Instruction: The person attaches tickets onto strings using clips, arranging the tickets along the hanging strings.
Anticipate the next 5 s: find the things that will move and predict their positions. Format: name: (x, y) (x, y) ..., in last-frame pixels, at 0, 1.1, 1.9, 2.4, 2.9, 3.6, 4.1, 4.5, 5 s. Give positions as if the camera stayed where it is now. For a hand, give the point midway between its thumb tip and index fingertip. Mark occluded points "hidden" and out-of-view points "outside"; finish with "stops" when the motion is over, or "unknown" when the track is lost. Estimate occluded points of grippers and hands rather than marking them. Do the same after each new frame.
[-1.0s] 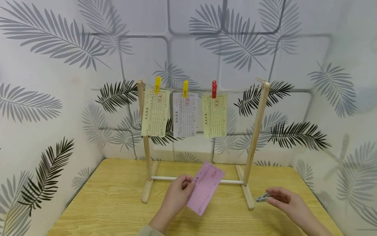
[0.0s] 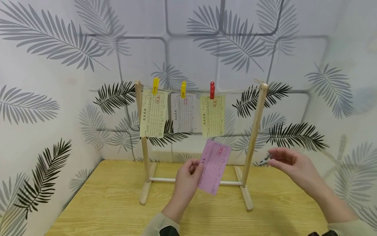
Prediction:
pink paper ticket: (213, 167) (224, 146) (231, 137) (234, 132) (235, 127) (238, 124) (240, 123) stops
gray clip: (265, 160) (262, 117) (254, 87) (250, 83) (246, 84) (246, 88) (246, 91) stops
left hand: (204, 161) (214, 143) (220, 135) (223, 131) (224, 127) (227, 124) (229, 123) stops
right hand: (263, 153) (260, 115) (252, 86) (246, 80) (242, 81) (241, 84) (241, 87) stops

